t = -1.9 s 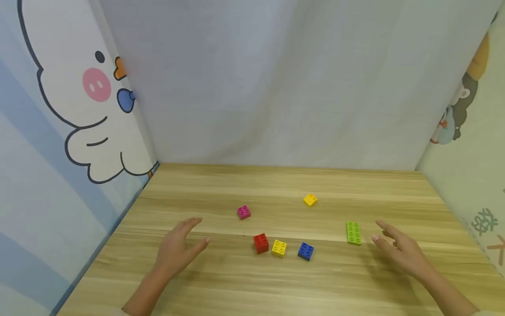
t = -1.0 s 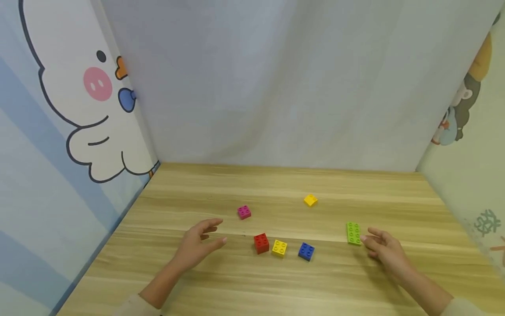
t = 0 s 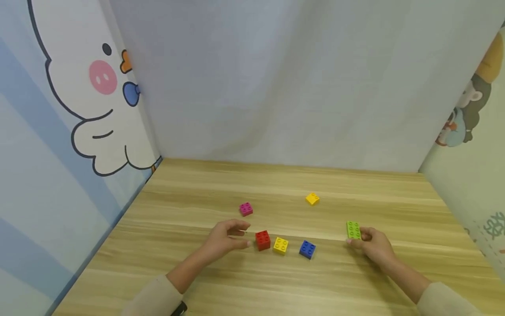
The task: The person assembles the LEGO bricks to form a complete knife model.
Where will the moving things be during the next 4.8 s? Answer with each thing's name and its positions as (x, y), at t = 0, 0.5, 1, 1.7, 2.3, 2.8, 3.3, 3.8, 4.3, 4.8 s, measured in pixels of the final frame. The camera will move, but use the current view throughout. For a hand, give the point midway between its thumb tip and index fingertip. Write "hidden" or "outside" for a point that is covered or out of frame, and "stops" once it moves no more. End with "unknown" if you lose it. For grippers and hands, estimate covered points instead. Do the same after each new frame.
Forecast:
red square brick: (263, 240) (263, 240) (263, 239) (261, 234) (272, 223) (281, 222) (289, 224) (291, 227) stops
lime green long plate: (353, 231) (352, 232) (352, 232) (352, 230) (348, 223) (344, 223) (337, 223) (329, 220) (321, 220) (314, 218)
left hand: (247, 230) (254, 232) (259, 237) (258, 231) (267, 220) (276, 218) (283, 219) (286, 222) stops
right hand: (345, 230) (343, 231) (343, 231) (346, 230) (344, 224) (339, 224) (332, 224) (324, 220) (317, 218) (310, 216)

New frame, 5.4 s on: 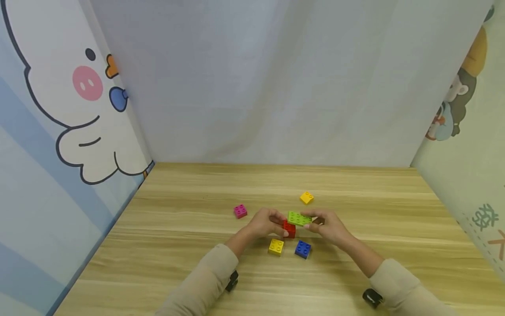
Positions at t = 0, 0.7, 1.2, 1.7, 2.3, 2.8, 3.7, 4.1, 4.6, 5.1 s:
lime green long plate: (300, 219) (293, 222) stops
right hand: (297, 216) (291, 219) stops

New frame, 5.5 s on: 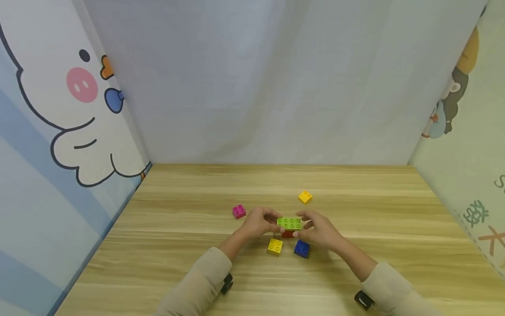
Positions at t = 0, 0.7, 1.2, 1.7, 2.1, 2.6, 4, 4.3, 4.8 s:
blue square brick: (301, 248) (301, 248) (301, 248) (301, 248) (302, 247) (304, 247) (305, 230) (304, 226) (296, 221)
right hand: (290, 219) (297, 231) (299, 242) (295, 245) (296, 244) (298, 243) (299, 225) (298, 222) (292, 217)

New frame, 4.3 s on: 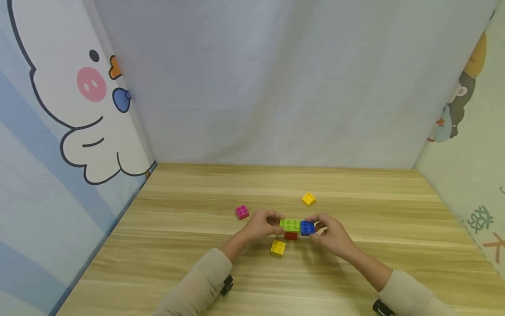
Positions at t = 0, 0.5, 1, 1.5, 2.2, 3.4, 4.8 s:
blue square brick: (307, 228) (300, 222) (296, 222) (294, 221) stops
right hand: (301, 224) (295, 219) (290, 218) (289, 217) (287, 217) (285, 218) (289, 218)

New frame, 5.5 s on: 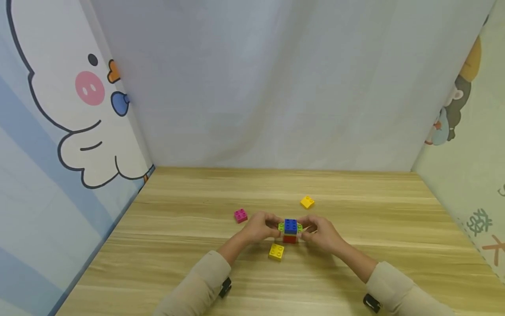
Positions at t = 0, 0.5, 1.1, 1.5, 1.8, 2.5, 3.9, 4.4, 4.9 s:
left hand: (278, 224) (278, 224) (277, 223) (270, 224) (269, 232) (271, 244) stops

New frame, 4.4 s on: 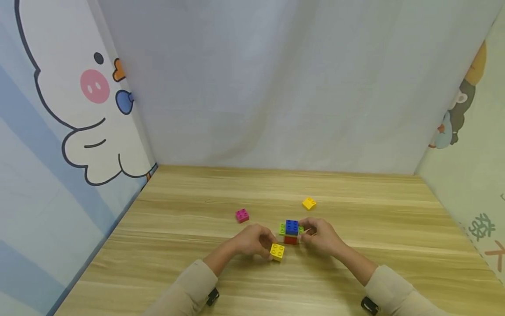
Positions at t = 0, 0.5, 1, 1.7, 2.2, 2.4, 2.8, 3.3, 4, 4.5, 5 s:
yellow square brick: (277, 252) (277, 249) (279, 246) (278, 240) (280, 235) (280, 234) (281, 228) (283, 222) (287, 219) stops
left hand: (269, 245) (269, 244) (271, 240) (270, 235) (272, 229) (273, 227) (275, 222) (276, 217) (279, 212) stops

